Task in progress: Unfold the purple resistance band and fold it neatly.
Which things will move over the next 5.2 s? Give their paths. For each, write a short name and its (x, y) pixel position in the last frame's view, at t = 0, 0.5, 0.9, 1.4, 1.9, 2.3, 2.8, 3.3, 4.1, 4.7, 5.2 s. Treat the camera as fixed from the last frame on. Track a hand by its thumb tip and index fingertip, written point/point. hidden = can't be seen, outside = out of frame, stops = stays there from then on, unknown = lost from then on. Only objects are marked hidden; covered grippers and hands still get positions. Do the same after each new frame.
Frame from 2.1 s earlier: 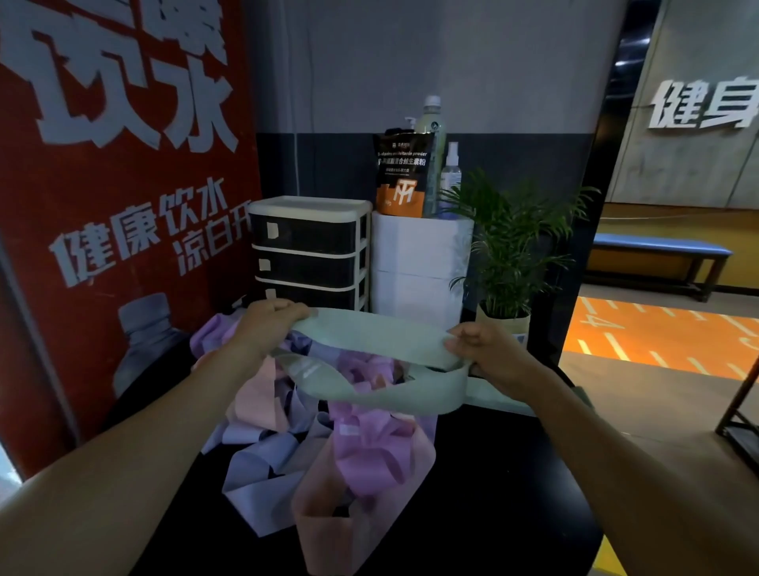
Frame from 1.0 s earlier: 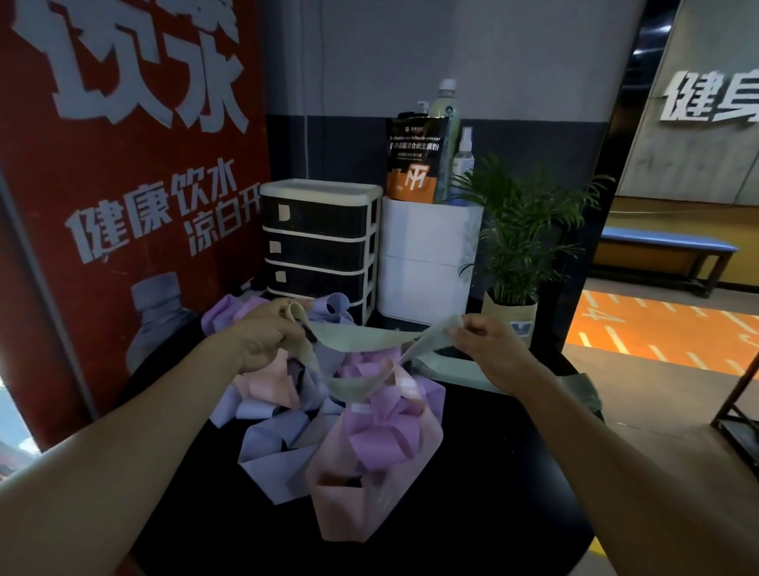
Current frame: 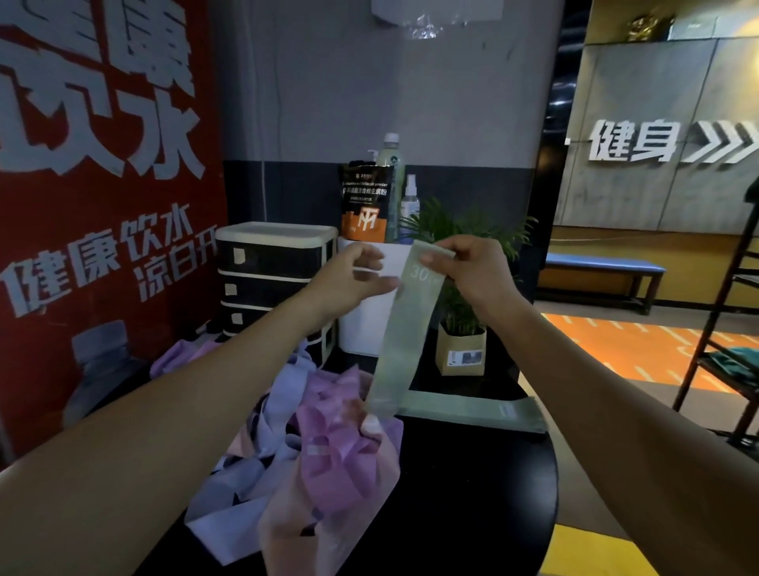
light green resistance band: (403, 333) (458, 316) (434, 333) (453, 387) (449, 399) (444, 398) (442, 399) (451, 400) (442, 404) stops
bunch of pink, purple and blue resistance bands: (302, 451) (302, 451) (302, 451) (302, 451) (302, 451) (302, 451) (302, 451) (302, 451) (264, 433) (261, 393) (274, 445)
left hand: (398, 281)/(386, 260) (445, 257)/(443, 251) (386, 290)/(380, 280) (376, 373)/(377, 374) (375, 390)/(373, 383) (384, 407)/(373, 368) (383, 412)/(381, 382) (385, 376)/(386, 358) (228, 395)/(185, 373) (198, 295)/(206, 289) (240, 431)/(236, 405)
right hand: (422, 254)/(423, 255) (444, 331)/(443, 316) (488, 391)/(488, 392) (529, 387)/(528, 378) (532, 404)/(525, 390) (447, 416)/(450, 377) (446, 425)/(448, 393) (415, 402)/(418, 371) (265, 380)/(277, 350) (279, 347)/(289, 326) (288, 407)/(277, 399)

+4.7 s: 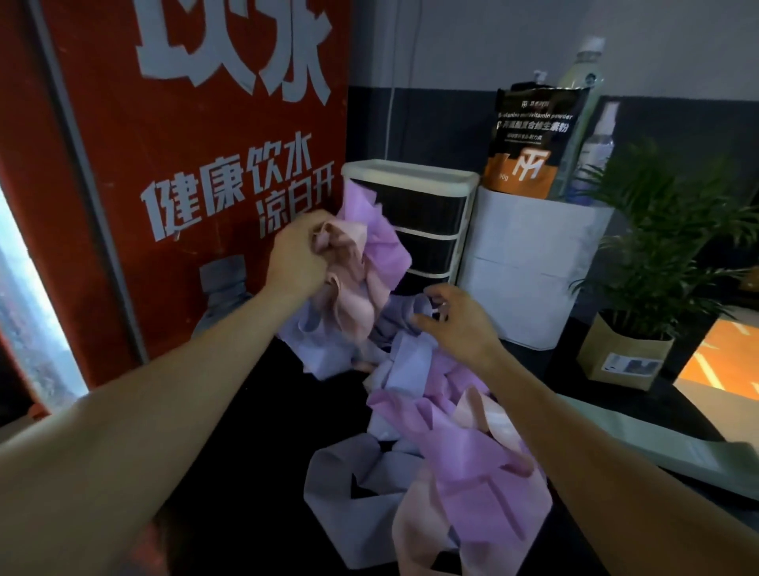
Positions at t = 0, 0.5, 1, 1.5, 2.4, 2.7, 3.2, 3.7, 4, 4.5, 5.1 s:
light green resistance band: hidden (270, 370) (287, 381) (270, 369) (474, 331) (594, 278) (576, 329) (612, 332) (645, 351) (671, 393) (644, 425)
bunch of pink, purple and blue resistance bands: (397, 374) (407, 441) (397, 448) (390, 440) (421, 427) stops
left hand: (330, 242)/(341, 235) (369, 413)/(362, 377) (288, 376)/(286, 356) (287, 381)/(281, 381) (471, 268)/(487, 246) (511, 215)/(514, 213) (521, 225)/(546, 228) (587, 237)/(591, 221) (645, 298)/(631, 266) (523, 387)/(530, 386) (534, 361)/(527, 358)
right hand: (411, 316)/(421, 291) (419, 392)/(404, 377) (389, 348)/(378, 342) (353, 370)/(349, 360) (512, 227)/(513, 224) (559, 220)/(556, 191) (574, 225)/(569, 204) (602, 243)/(604, 239) (661, 226)/(664, 225) outside outside

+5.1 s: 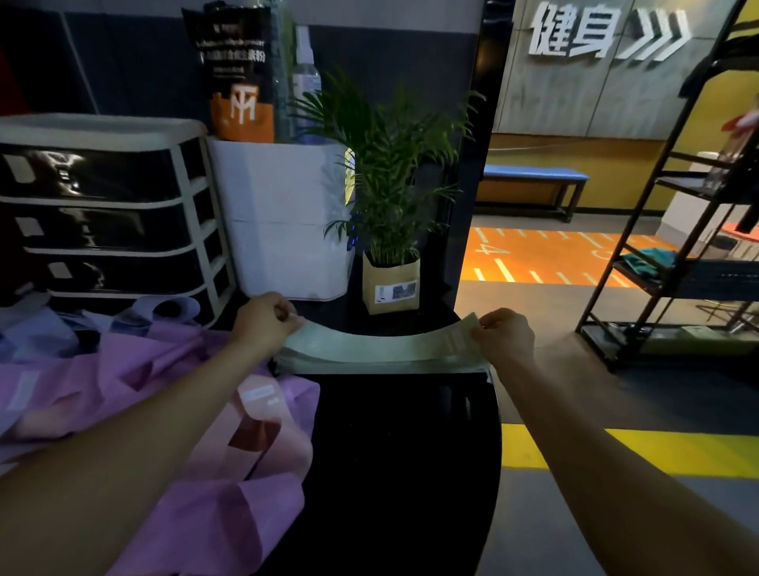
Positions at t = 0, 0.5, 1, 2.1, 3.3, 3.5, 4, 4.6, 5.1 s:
bunch of pink, purple and blue resistance bands: (154, 422) (154, 422) (154, 422) (77, 478) outside (6, 478) (85, 442) (95, 436) outside
left hand: (301, 316)/(294, 315) (302, 336)/(296, 321) (303, 361)/(293, 323) (32, 460)/(7, 405) outside outside (122, 326)/(109, 302) (106, 342)/(105, 341) outside
right hand: (478, 328)/(479, 322) (473, 333)/(476, 317) (380, 365)/(387, 329) (112, 424)/(186, 405) (10, 449)/(8, 402) (36, 497)/(72, 473) (196, 322)/(208, 302) (154, 328)/(155, 315) outside

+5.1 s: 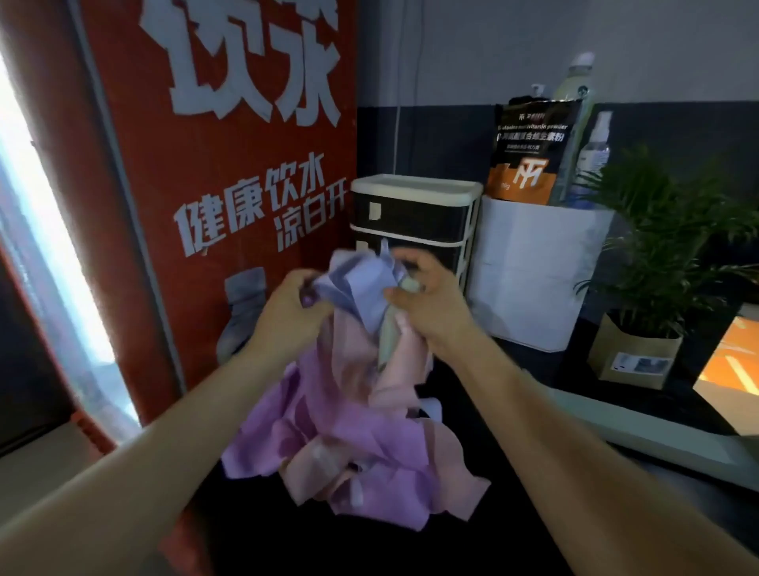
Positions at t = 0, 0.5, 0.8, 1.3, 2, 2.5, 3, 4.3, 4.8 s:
light green resistance band: (391, 329) (400, 394) (394, 356) (401, 298) (454, 311) (472, 313) (584, 365) (653, 388) (666, 405)
bunch of pink, purple and blue resistance bands: (356, 392) (356, 419) (354, 425) (359, 416) (358, 401) stops
left hand: (330, 295)/(328, 283) (357, 410)/(341, 372) (379, 347)/(365, 324) (386, 285)/(375, 296) (376, 292)/(364, 291) (441, 301)/(425, 278) (477, 295)/(483, 290) (635, 391)/(621, 353) (533, 404)/(535, 402)
right hand: (384, 292)/(385, 257) (405, 397)/(413, 377) (398, 328)/(395, 325) (419, 272)/(410, 272) (455, 252)/(449, 249) (486, 224)/(479, 223) (612, 286)/(609, 293) (683, 274)/(700, 282) outside

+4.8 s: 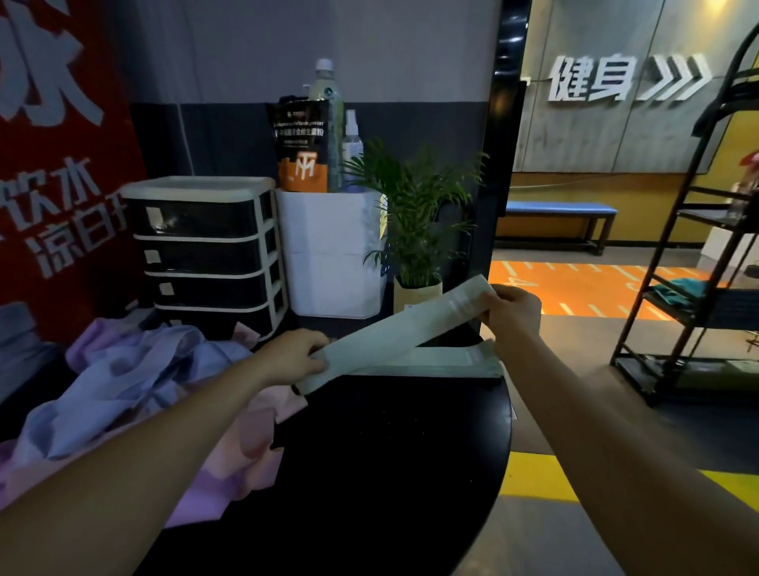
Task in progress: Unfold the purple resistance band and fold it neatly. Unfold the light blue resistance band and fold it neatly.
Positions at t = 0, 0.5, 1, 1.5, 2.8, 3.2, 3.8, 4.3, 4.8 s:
light green resistance band: (397, 334) (409, 342) (409, 353) (407, 355) (416, 358) stops
bunch of pink, purple and blue resistance bands: (148, 416) (148, 416) (148, 416) (148, 416) (164, 428) (161, 427) (147, 372) (136, 420) (137, 411)
left hand: (326, 364)/(324, 362) (332, 321)/(323, 324) (342, 337)/(332, 336) (349, 380)/(347, 328) (142, 371)/(110, 351) (123, 404)/(91, 374) (140, 307)/(117, 265) (108, 396)/(62, 408) (133, 499)/(114, 428)
right hand: (483, 298)/(477, 290) (497, 334)/(493, 331) (499, 347)/(499, 340) (425, 381)/(425, 334) (219, 369)/(244, 340) (157, 359)/(179, 356) (162, 293)/(151, 260) (149, 422)/(130, 377) (201, 467)/(202, 418)

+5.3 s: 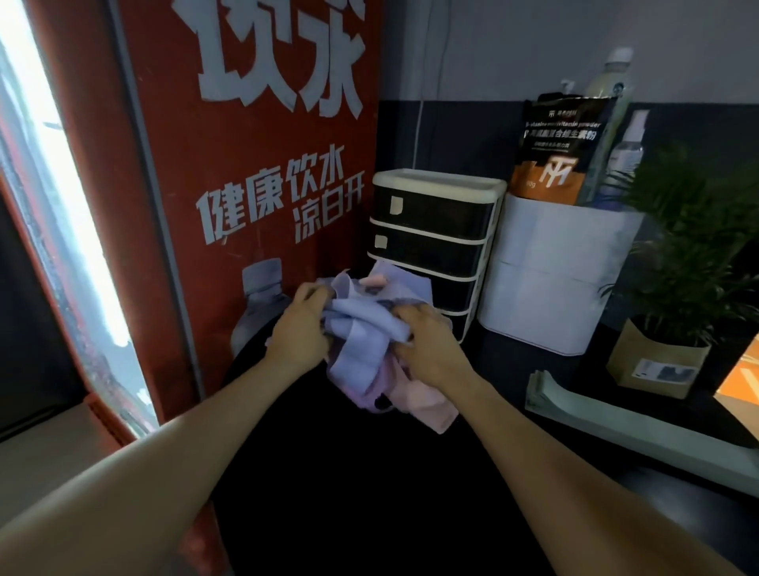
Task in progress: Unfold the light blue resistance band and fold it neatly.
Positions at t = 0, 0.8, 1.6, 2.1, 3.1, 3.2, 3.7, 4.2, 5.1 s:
light blue resistance band: hidden (430, 307) (642, 407) (610, 397) (503, 465) (499, 470) (499, 494) (630, 494) (638, 501)
bunch of pink, purple and blue resistance bands: (374, 344) (370, 377) stops
left hand: (330, 326)/(331, 305) (410, 327)/(403, 293) (555, 383)/(553, 372) (564, 404)/(568, 380) (393, 385)/(413, 373) (388, 391)/(409, 378) (413, 397)/(418, 383) (495, 415)/(499, 401) (550, 466)/(538, 449)
right hand: (393, 340)/(390, 312) (453, 259)/(451, 267) (667, 263)/(653, 261) (661, 301)/(654, 289) (591, 477)/(577, 469) (584, 491)/(573, 482) (618, 538)/(643, 542) outside (677, 525)/(674, 492)

